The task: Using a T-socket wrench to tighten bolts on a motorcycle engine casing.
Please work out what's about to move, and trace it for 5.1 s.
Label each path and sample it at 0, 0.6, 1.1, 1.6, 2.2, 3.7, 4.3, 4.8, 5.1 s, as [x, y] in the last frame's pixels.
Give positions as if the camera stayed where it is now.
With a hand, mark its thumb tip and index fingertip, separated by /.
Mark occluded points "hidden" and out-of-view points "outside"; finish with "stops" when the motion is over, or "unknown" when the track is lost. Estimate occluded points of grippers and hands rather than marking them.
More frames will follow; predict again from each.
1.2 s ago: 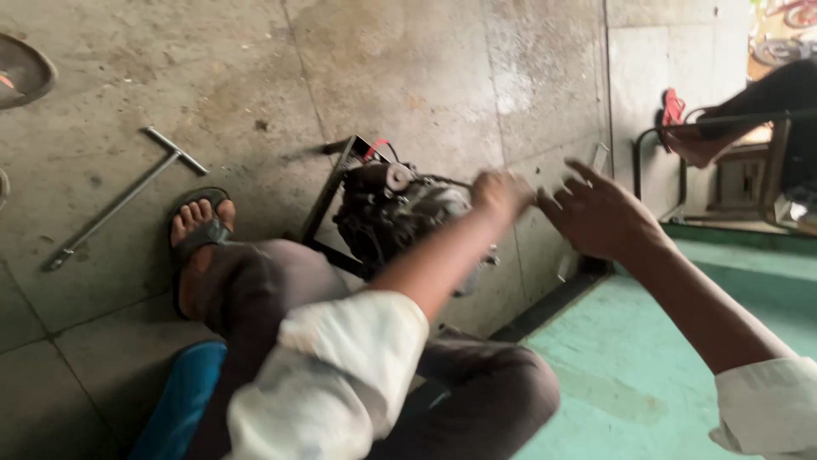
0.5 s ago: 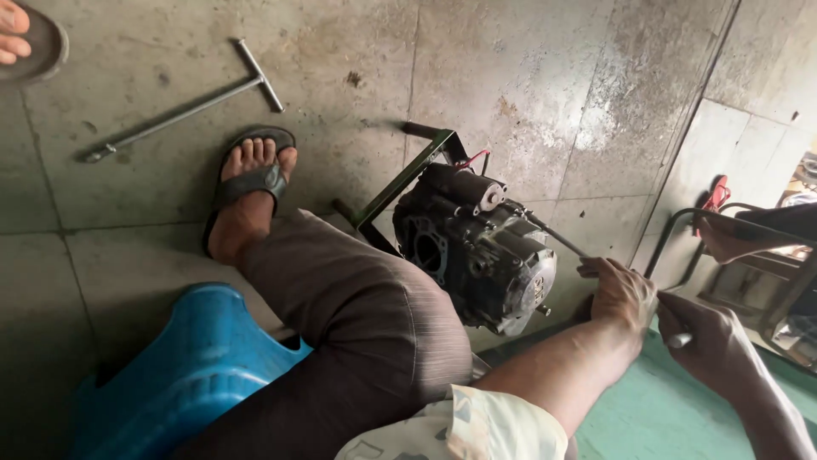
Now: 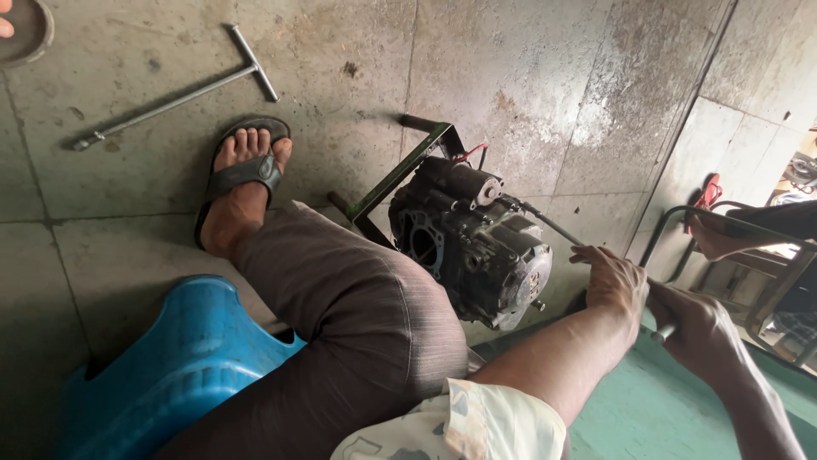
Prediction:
metal T-socket wrench: [594, 254] [593, 254] [594, 258] [593, 256] [584, 255] [601, 256] [617, 264] [615, 295] [617, 293]
left hand: [601, 322]/[605, 266] [608, 310]/[604, 266] [598, 320]/[600, 272] [605, 312]/[598, 268] [590, 306]/[586, 261] [602, 285]/[610, 259] [618, 271]/[614, 262] [587, 280]/[583, 280] [585, 283]/[589, 281]
right hand: [656, 311]/[643, 284] [656, 301]/[644, 275] [665, 312]/[648, 292] [662, 306]/[643, 289] [639, 306]/[637, 296] [669, 304]/[667, 272] [662, 297]/[656, 292] [657, 314]/[655, 311] [651, 307]/[652, 307]

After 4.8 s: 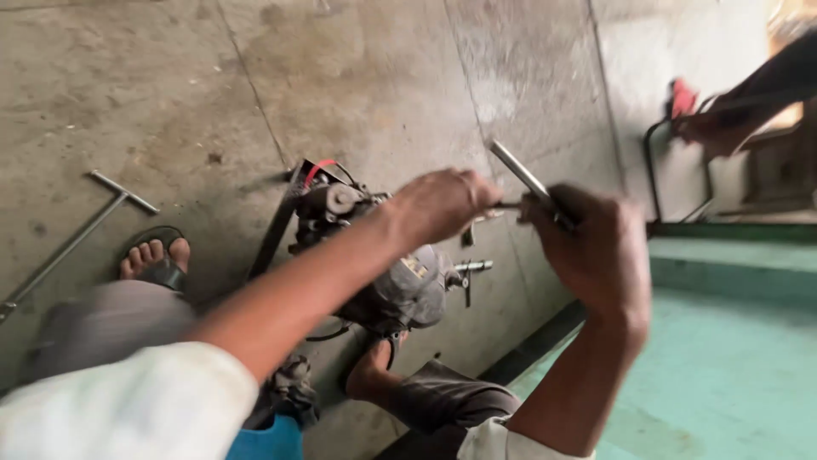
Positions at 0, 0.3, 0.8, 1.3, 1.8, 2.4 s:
metal T-socket wrench: [500, 206] [502, 202] [518, 202] stops
left hand: [479, 205]/[480, 209] [478, 210]/[483, 205] [490, 209]/[502, 194] [491, 199]/[497, 192] [488, 201]/[487, 199] [490, 202]/[483, 202]
right hand: [532, 202]/[536, 200] [528, 197]/[533, 198] [545, 202]/[555, 200] [548, 196]/[548, 203] [544, 201]/[549, 198] [547, 197]/[554, 194]

